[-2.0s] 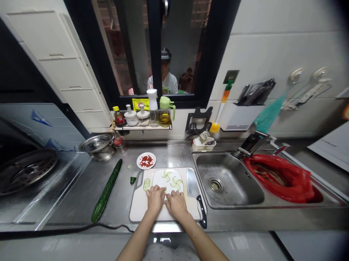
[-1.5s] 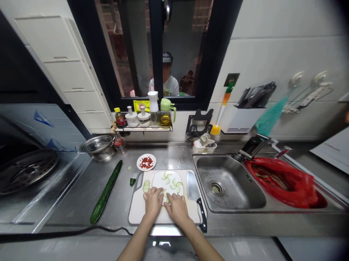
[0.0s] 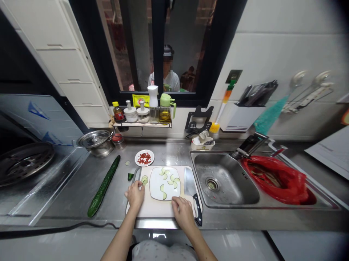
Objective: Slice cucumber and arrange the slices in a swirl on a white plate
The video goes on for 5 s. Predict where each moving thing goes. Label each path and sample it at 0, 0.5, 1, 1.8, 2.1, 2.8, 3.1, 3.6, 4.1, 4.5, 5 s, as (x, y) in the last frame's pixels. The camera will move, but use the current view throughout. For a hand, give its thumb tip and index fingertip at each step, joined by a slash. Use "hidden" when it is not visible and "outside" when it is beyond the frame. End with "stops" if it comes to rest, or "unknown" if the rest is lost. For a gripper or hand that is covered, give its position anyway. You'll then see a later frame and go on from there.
thin cucumber slice: (143, 182) (147, 180) (165, 194) (164, 189) (164, 189) (161, 186) stops
left hand: (142, 186)/(142, 184) (146, 182)/(145, 181) (166, 194)/(163, 193) (164, 188)/(163, 183) (165, 187)/(162, 180) (159, 183)/(157, 181) (159, 189)/(157, 187) (159, 191)/(159, 190) (159, 193)/(160, 192) (159, 193)/(162, 194) (160, 194)/(163, 194)
right hand: (175, 201)/(171, 199) (173, 196)/(171, 190) (166, 191)/(166, 194) (166, 189)/(167, 193) (165, 187)/(167, 192) (164, 185)/(163, 187) (165, 187)/(163, 188) (166, 188)/(165, 190) stops

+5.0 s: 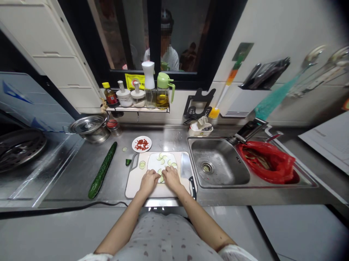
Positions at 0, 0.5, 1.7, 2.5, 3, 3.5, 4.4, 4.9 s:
thin cucumber slice: (142, 166) (142, 166) (142, 166) (142, 166) (142, 165) (143, 163) (156, 165) (156, 172)
left hand: (158, 177)/(161, 177) (158, 177)/(161, 177) (149, 171)/(149, 168) (140, 165)/(138, 163) (141, 166)/(140, 165) (143, 160)/(141, 161) (157, 165)/(154, 160) (152, 164)/(158, 176)
right hand: (164, 173)/(163, 175) (165, 174)/(163, 176) (168, 176)/(166, 175) (172, 179)/(169, 180) (172, 179)/(169, 181) (171, 179)/(169, 180) (161, 166)/(158, 166) (162, 172)/(155, 170)

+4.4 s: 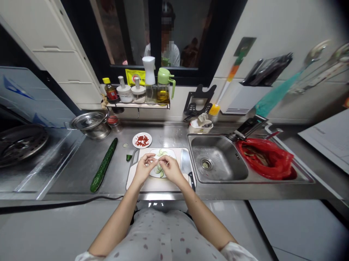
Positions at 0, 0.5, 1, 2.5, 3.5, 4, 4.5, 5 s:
left hand: (157, 160)/(154, 155) (153, 159)/(158, 171) (157, 163)/(156, 162) (150, 160)/(151, 156) (150, 161)/(150, 158) (152, 164)/(150, 161) (152, 165)/(153, 162) (152, 164)/(153, 162)
right hand: (161, 161)/(158, 161) (162, 167)/(156, 164) (163, 166)/(159, 164) (155, 161)/(155, 163) stops

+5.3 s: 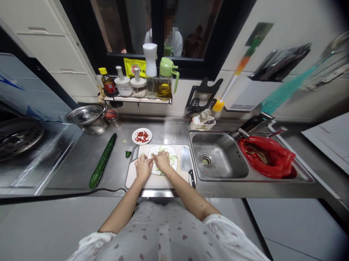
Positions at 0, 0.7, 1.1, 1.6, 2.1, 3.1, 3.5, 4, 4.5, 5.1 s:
thin cucumber slice: (142, 155) (142, 155) (142, 155) (142, 155) (142, 155) (143, 154) (153, 153) (161, 156) (163, 157) (163, 158)
left hand: (152, 162)/(154, 159) (152, 162)/(154, 159) (152, 162)/(153, 159) (138, 157)/(137, 153) (141, 157)/(136, 154) (143, 154)/(141, 153) (153, 153)/(150, 150) (163, 159)/(160, 155) (158, 153)/(165, 159) (162, 156)/(163, 161)
right hand: (155, 157)/(153, 157) (155, 158)/(154, 158) (155, 158)/(154, 156) (177, 159)/(175, 155) (187, 169)/(185, 166) (184, 172)/(182, 169) (176, 161)/(173, 157) (164, 157)/(162, 155) (167, 155)/(165, 156) (166, 157)/(164, 157)

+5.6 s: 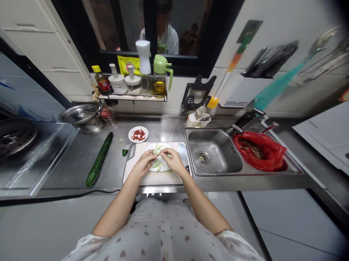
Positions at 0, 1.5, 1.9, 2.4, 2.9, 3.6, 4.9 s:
thin cucumber slice: (158, 154) (149, 153) (150, 156) (150, 156) (152, 157) stops
left hand: (158, 155)/(155, 153) (148, 155)/(147, 153) (147, 156)/(147, 154) (147, 156)/(146, 154) (147, 153)/(145, 152) (149, 154)/(144, 151) (149, 155)/(143, 149)
right hand: (161, 153)/(160, 154) (153, 151)/(151, 152) (152, 152)/(152, 153) (152, 153)/(152, 153) (155, 151)/(155, 151) (155, 156)/(154, 155) (161, 155)/(160, 151)

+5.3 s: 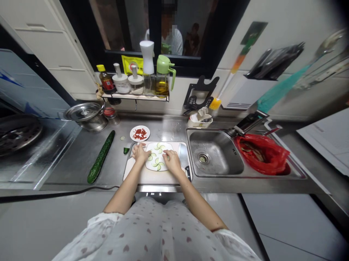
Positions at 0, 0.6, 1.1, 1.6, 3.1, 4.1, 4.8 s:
small red chili piece: hidden hidden hidden hidden (142, 134) (159, 139) (159, 147)
left hand: (150, 152)/(145, 146) (148, 154)/(144, 149) (148, 153)/(145, 148) (136, 138)/(135, 136) (144, 133)/(142, 133) (160, 142)/(158, 138) (157, 146)/(158, 144)
right hand: (165, 154)/(163, 151) (157, 157)/(156, 157) (157, 156)/(157, 157) (166, 159)/(164, 159) (167, 155)/(164, 155) (161, 141)/(160, 142) (162, 146)/(162, 147)

